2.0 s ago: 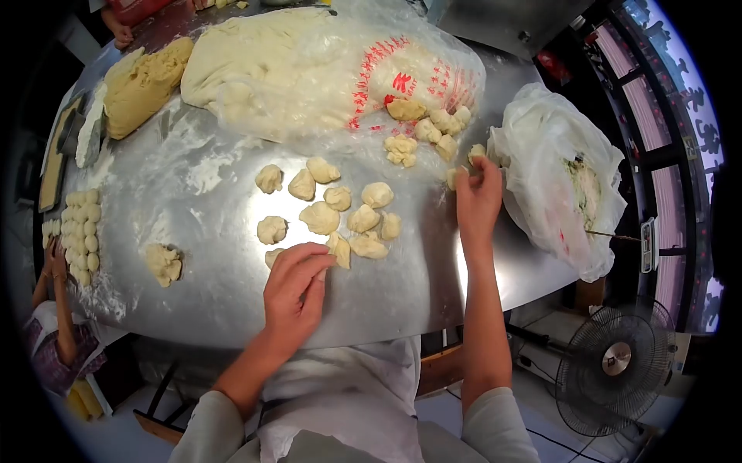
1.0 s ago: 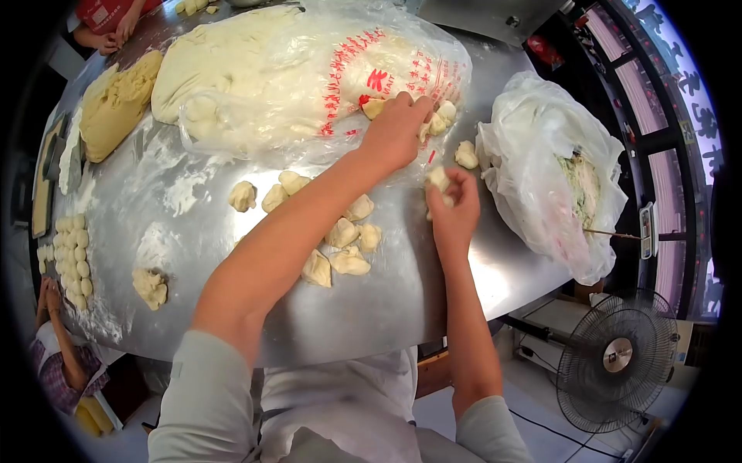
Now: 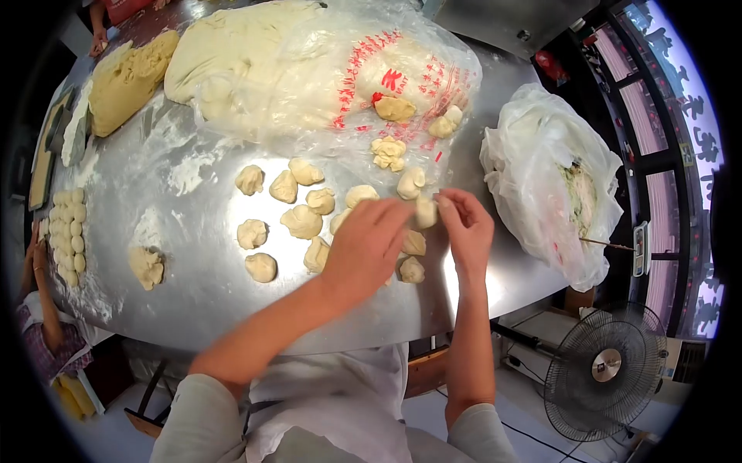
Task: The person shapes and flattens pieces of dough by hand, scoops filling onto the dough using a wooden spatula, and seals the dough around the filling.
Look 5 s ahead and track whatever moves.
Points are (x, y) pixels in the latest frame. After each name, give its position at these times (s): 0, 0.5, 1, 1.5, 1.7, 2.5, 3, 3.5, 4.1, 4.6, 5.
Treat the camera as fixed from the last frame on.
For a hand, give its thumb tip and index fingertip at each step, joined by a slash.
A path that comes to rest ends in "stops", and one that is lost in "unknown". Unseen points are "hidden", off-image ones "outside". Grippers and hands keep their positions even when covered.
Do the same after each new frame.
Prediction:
pale dough piece: (449, 119) (454, 120) (459, 185) (457, 246) (453, 246) (435, 245) (435, 245) (435, 245) (360, 246) (356, 268) (420, 278)
pale dough piece: (412, 271) (412, 271) (412, 271) (412, 271) (412, 271) (412, 271) (412, 271) (324, 264) (295, 253) stops
lumpy yellowish dough piece: (388, 153) (388, 153) (388, 153) (388, 153) (388, 153) (426, 149) stops
pale dough piece: (425, 211) (428, 222) (431, 238) (434, 258) (434, 258) (434, 258) (434, 258) (434, 258) (343, 254) (343, 247) (343, 247)
pale dough piece: (261, 267) (261, 267) (261, 267) (261, 267) (261, 267) hidden hidden (220, 256) (212, 259) stops
pale dough piece: (380, 272) (380, 272) (380, 272) (380, 272) (380, 272) (380, 272) (380, 272) (313, 299) (264, 263) stops
left hand: (403, 235)/(412, 206) (408, 211)/(426, 187) (409, 225)/(435, 209) (407, 240)/(427, 233) (377, 206)/(397, 190) (363, 189)/(371, 176) (352, 188)/(365, 172) (271, 264)/(284, 239) (349, 332)/(358, 308) (321, 339)/(331, 326) (315, 337)/(323, 324)
right hand: (440, 204)/(444, 193) (445, 123)/(462, 107) (464, 200)/(468, 167) (454, 246)/(459, 218) (461, 212)/(466, 190) (430, 158)/(431, 141) (464, 193)/(468, 175) (321, 279)/(325, 253) (371, 245)/(379, 223) (356, 270)/(363, 245) (423, 274)/(436, 251)

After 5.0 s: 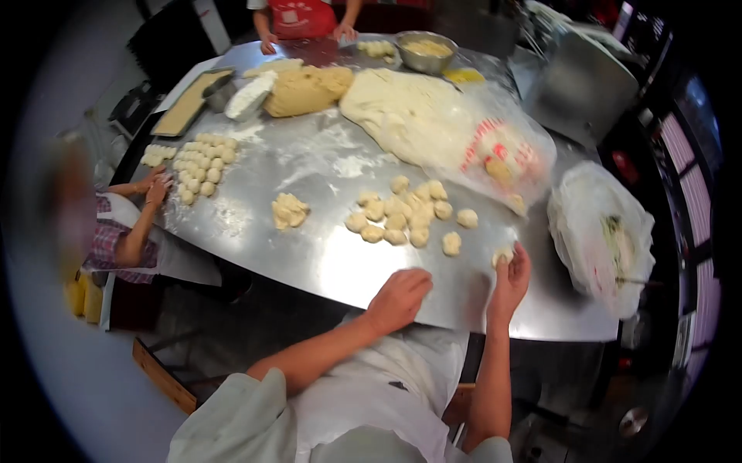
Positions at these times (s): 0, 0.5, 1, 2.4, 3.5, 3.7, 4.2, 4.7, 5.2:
pale dough piece: (502, 257) (490, 281) (450, 291) (430, 288) (506, 288) stops
left hand: (416, 294)/(428, 282) (438, 302)/(445, 277) (451, 275)/(462, 280) (431, 268)/(442, 266) (427, 287)/(433, 285) (426, 290)/(435, 287) (417, 288)/(426, 283) (408, 291)/(423, 280) (406, 293)/(421, 281)
right hand: (504, 257)/(514, 245) (490, 283)/(499, 275) (445, 299)/(456, 277) (503, 251)/(507, 239) (521, 253)/(546, 243) (508, 252)/(531, 243) (531, 344)/(530, 336) (464, 367)/(476, 362) (447, 332)/(456, 328)

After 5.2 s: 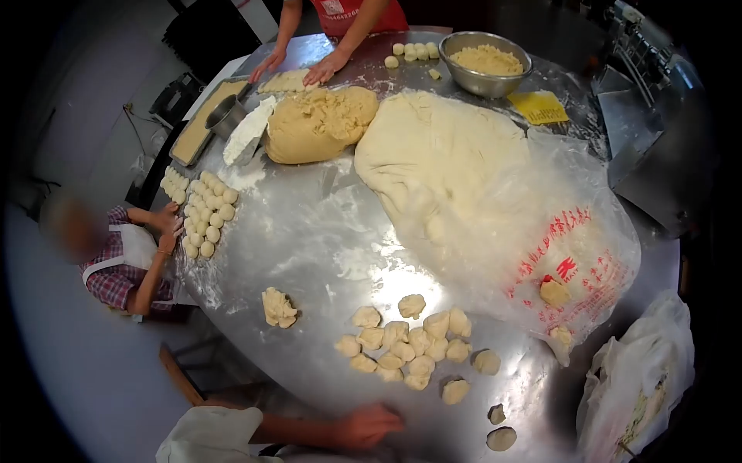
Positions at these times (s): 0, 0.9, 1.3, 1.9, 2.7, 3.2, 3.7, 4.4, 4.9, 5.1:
pale dough piece: (501, 439) (501, 439) (501, 439) (505, 443) outside outside outside stops
left hand: (384, 430)/(402, 427) (390, 430)/(406, 432) (395, 430)/(410, 430) (498, 450)/(519, 438) outside outside outside stops
right hand: (443, 428)/(456, 422) (462, 444)/(470, 438) (486, 442)/(493, 435) outside unknown

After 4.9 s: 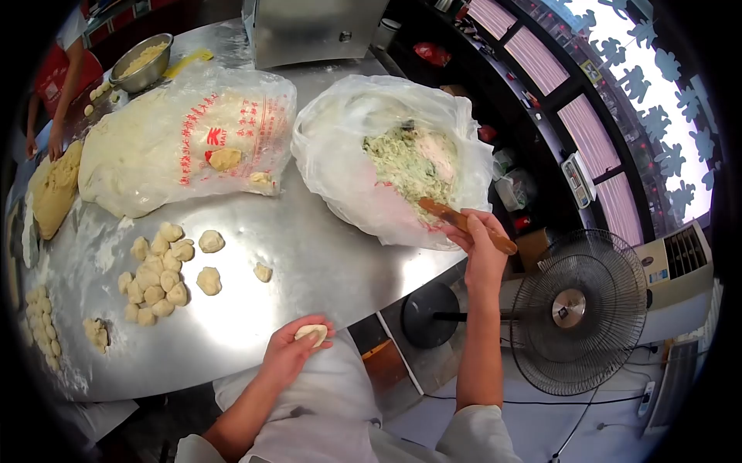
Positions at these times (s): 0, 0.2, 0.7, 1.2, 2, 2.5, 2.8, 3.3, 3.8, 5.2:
wooden spatula: (466, 225) (459, 219) (451, 232) (454, 244) (453, 233) (433, 221) (459, 225) (442, 228) (459, 225) (436, 261)
pale dough piece: (311, 336) (311, 336) (312, 336) (298, 296) (390, 162) (400, 169) (391, 166) (397, 174) (394, 172) (367, 192)
left hand: (314, 334)/(322, 317) (314, 335)/(322, 319) (315, 337)/(323, 321) (278, 293)/(297, 271) (403, 157)/(401, 145) (413, 167)/(412, 152) (399, 158)/(401, 144) (406, 170)/(408, 157) (397, 165)/(403, 149) (373, 181)/(376, 168)
right hand: (473, 216)/(465, 213) (465, 209)/(458, 207) (458, 227)/(453, 219) (455, 248)/(459, 233) (454, 237)/(460, 222) (440, 227)/(449, 215) (465, 223)/(468, 210) (443, 229)/(452, 217) (464, 224)/(466, 211) (444, 270)/(444, 254)

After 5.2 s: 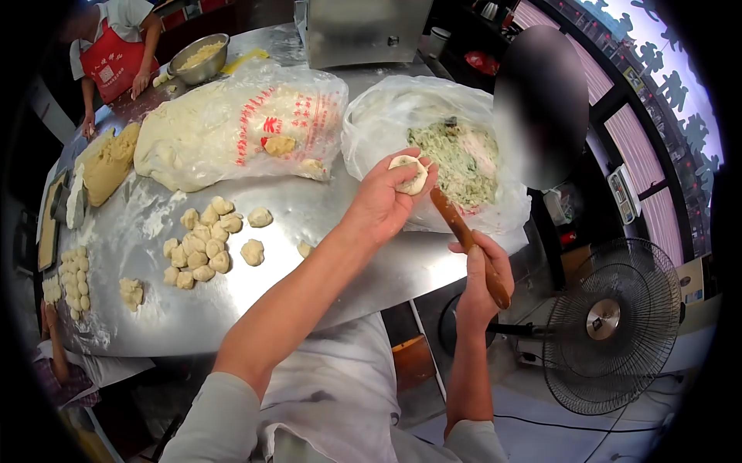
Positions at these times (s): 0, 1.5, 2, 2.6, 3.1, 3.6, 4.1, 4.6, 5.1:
wooden spatula: (470, 245) (417, 271) (275, 324) (330, 323) (373, 322) (424, 292) (501, 204) (500, 217) (494, 197)
pale dough piece: (407, 174) (239, 291) (195, 300) (156, 308) stops
pale dough piece: (219, 262) (219, 262) (219, 262) (213, 287) (262, 302) (267, 302) (271, 301) (318, 301) (311, 303)
left hand: (413, 163)/(416, 153) (233, 288)/(236, 270) (155, 304)/(139, 288) (212, 295)/(202, 276) (258, 282)/(241, 248) (311, 301)/(296, 263) (275, 299)/(265, 297) (322, 296)/(328, 283) (315, 298)/(321, 285)
right hand: (475, 250)/(476, 235) (434, 280)/(433, 262) (277, 324)/(275, 314) (338, 322)/(336, 314) (385, 323)/(381, 314) (441, 295)/(435, 283) (498, 196)/(497, 195) (505, 208)/(498, 206) (491, 197)/(491, 188)

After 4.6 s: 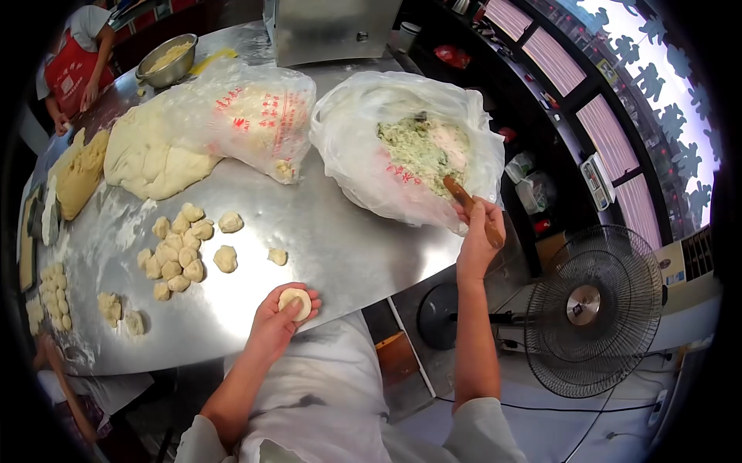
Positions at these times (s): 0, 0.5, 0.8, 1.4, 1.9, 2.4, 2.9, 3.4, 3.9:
wooden spatula: (473, 211) (466, 191) (468, 207) (471, 215) (474, 205) (472, 199) (451, 203) (286, 307) (290, 284)
pale dough piece: (294, 304) (288, 307) (292, 303) (293, 301) (294, 301) (293, 299) (304, 239) (263, 245) (239, 255)
left hand: (298, 300)/(303, 286) (291, 302)/(296, 288) (295, 296)/(300, 285) (295, 295)/(300, 282) (296, 296)/(302, 282) (296, 293)/(301, 280) (277, 226)/(306, 214) (234, 235)/(262, 225) (211, 247)/(235, 229)
right hand: (479, 202)/(471, 200) (464, 191)/(464, 182) (465, 203)/(464, 196) (475, 207)/(469, 204) (480, 194)/(473, 193) (477, 190)/(470, 188) (471, 202)/(460, 194) (284, 316)/(273, 303) (304, 284)/(294, 272)

